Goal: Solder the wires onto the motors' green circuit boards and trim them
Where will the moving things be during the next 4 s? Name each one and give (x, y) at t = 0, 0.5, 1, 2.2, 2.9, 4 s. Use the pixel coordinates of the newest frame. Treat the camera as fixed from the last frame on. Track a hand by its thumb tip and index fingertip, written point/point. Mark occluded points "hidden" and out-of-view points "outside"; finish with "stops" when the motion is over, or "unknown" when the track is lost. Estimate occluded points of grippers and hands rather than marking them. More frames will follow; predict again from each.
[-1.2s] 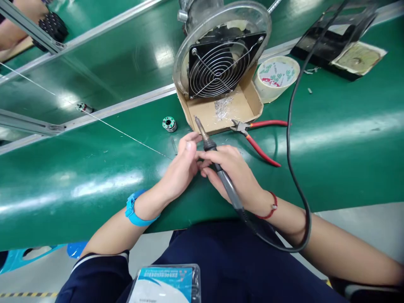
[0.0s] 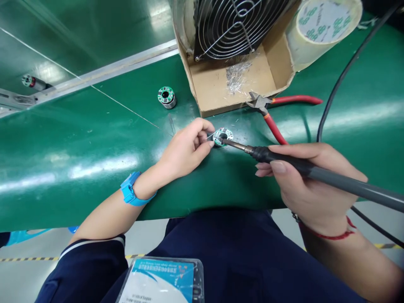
soldering iron: (306, 169) (300, 159) hidden (302, 116) (324, 98) (328, 139)
motor with green circuit board: (222, 137) (222, 137) (221, 138) (215, 130) (116, 30) (26, 69)
motor with green circuit board: hidden hidden hidden hidden (152, 31) (211, 149)
left hand: (208, 144)/(215, 135) (214, 145)/(222, 130) (216, 150)/(223, 121) (221, 141)/(213, 120) (133, 38)/(110, 11) (219, 165)/(215, 140)
right hand: (262, 162)/(269, 149) (269, 153)/(274, 143) unknown

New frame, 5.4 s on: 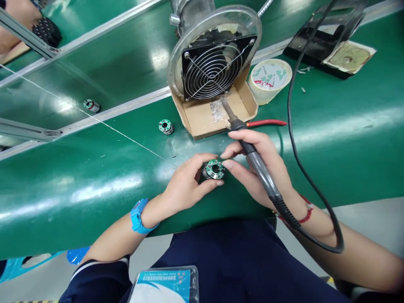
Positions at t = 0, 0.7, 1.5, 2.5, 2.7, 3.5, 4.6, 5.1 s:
soldering iron: (256, 162) (221, 159) (273, 165) hidden hidden (261, 150) (280, 129) (281, 127)
red-handled wire cutters: (259, 125) (259, 125) (259, 125) (259, 125) (259, 125) (242, 165) (242, 130) (242, 130)
solder wire: (133, 141) (130, 144) (142, 126) (138, 135) stops
motor with green circuit board: (214, 170) (210, 157) (207, 158) (209, 158) (210, 158) (210, 165) (118, 79) (87, 94)
left hand: (223, 182)/(218, 161) (198, 165)/(197, 151) (196, 164)/(203, 156) (209, 165)/(212, 148) (214, 167)/(214, 147) (220, 174)/(215, 157) (143, 89)/(139, 83) (177, 69)/(173, 64)
right hand: (224, 162)/(225, 139) (214, 161)/(205, 150) (257, 164)/(249, 155) unknown

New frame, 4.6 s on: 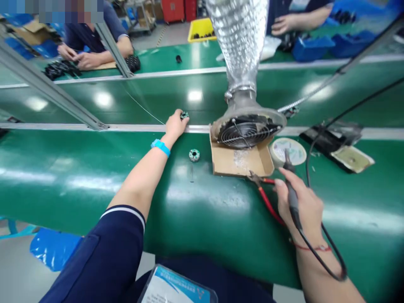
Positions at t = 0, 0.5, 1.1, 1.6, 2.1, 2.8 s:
soldering iron: (292, 194) (293, 192) (293, 194) (294, 194) (279, 215) (267, 212)
motor with green circuit board: (184, 115) (163, 119) stops
motor with green circuit board: (194, 155) (194, 155) (194, 155) (194, 161) (223, 199) (234, 212)
left hand: (186, 119)/(184, 114) (217, 116)/(215, 111) (197, 138)/(198, 133) (196, 167)/(196, 156) (225, 213)/(228, 193) (242, 233)/(238, 207)
right hand: (275, 182)/(278, 170) (280, 181)/(283, 168) (278, 180)/(279, 168) (277, 184)/(283, 169) (249, 202)/(250, 183) (239, 202)/(236, 185)

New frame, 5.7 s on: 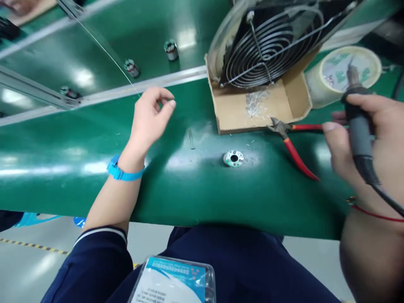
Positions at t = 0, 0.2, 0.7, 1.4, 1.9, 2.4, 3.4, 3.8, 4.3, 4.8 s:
soldering iron: (359, 130) (360, 135) (359, 132) (321, 140) (306, 166) (317, 159) (356, 136) (363, 134) (349, 181) (323, 167)
red-handled wire cutters: (290, 137) (290, 137) (290, 137) (289, 136) (280, 172) (289, 160) (308, 130) stops
solder wire: (114, 61) (91, 47) stops
motor with green circuit board: (234, 158) (234, 158) (234, 158) (234, 158) (241, 163) (245, 160) (158, 50) (144, 42) stops
motor with green circuit board: (131, 67) (126, 65) (144, 85) (177, 120) (177, 120) (177, 120) (177, 120) (177, 120) (225, 155) (259, 177)
motor with green circuit board: (171, 50) (171, 50) (154, 51) (188, 109) stops
left hand: (171, 104)/(172, 98) (136, 74)/(117, 53) (161, 61)/(149, 43) (201, 140)/(195, 118) (245, 174)/(242, 155) (241, 170)/(239, 151) (169, 56)/(158, 56) (165, 92)/(162, 89) (226, 170)/(226, 145) (261, 197)/(262, 167)
right hand: (323, 130)/(349, 96) (325, 128)/(351, 102) (323, 129)/(352, 101) (277, 154)/(302, 126) (285, 177)/(279, 161) (290, 163)/(292, 150) (330, 124)/(343, 95) (329, 123)/(346, 96) (293, 166)/(314, 125) (268, 167)/(268, 127)

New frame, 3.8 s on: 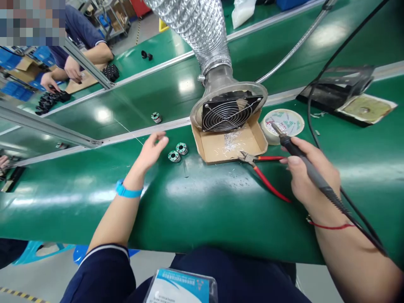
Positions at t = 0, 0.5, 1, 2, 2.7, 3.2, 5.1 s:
soldering iron: (307, 166) (281, 202) (263, 192) (243, 188) (255, 196) (288, 220) (303, 169)
solder wire: (129, 132) (129, 132) (129, 132) (129, 132) (159, 154) (159, 154) (163, 156)
motor with green circuit board: (174, 157) (207, 184) (228, 201) (226, 189) (223, 183) stops
left hand: (167, 137)/(165, 133) (211, 195)/(211, 175) (234, 217)/(236, 192) (225, 197)/(227, 184) (214, 186)/(214, 189) (210, 183)/(212, 188) (225, 191)/(227, 172)
right hand: (283, 158)/(290, 138) (255, 192)/(251, 165) (234, 193)/(229, 165) (220, 196)/(227, 168) (234, 186)/(234, 168) (262, 211)/(264, 199) (286, 168)/(287, 148)

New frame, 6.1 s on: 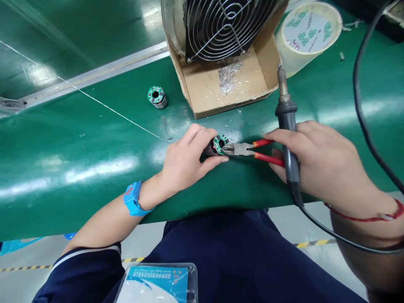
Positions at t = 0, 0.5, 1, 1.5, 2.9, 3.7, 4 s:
soldering iron: (288, 139) (292, 104) (316, 107) (343, 133) (233, 139) (298, 174) (295, 176)
red-handled wire cutters: (254, 150) (259, 103) (263, 110) stops
solder wire: (126, 119) (126, 119) (126, 119) (126, 119) (126, 119) (125, 95) (129, 98)
motor with green circuit board: (219, 145) (139, 43) (110, 30) (50, 70) stops
motor with green circuit board: (157, 97) (157, 97) (157, 97) (178, 122) (217, 143) (213, 139) (214, 139)
left hand: (226, 156)/(216, 138) (159, 62)/(146, 53) (127, 40)/(108, 29) (186, 135)/(183, 115) (207, 155)/(211, 133) (193, 146)/(209, 132) (198, 144)/(214, 131)
right hand: (260, 159)/(263, 139) (253, 119)/(272, 93) (291, 101)/(309, 65) (291, 117)/(309, 78) (215, 150)/(213, 123) (263, 167)/(264, 153) (260, 170)/(261, 156)

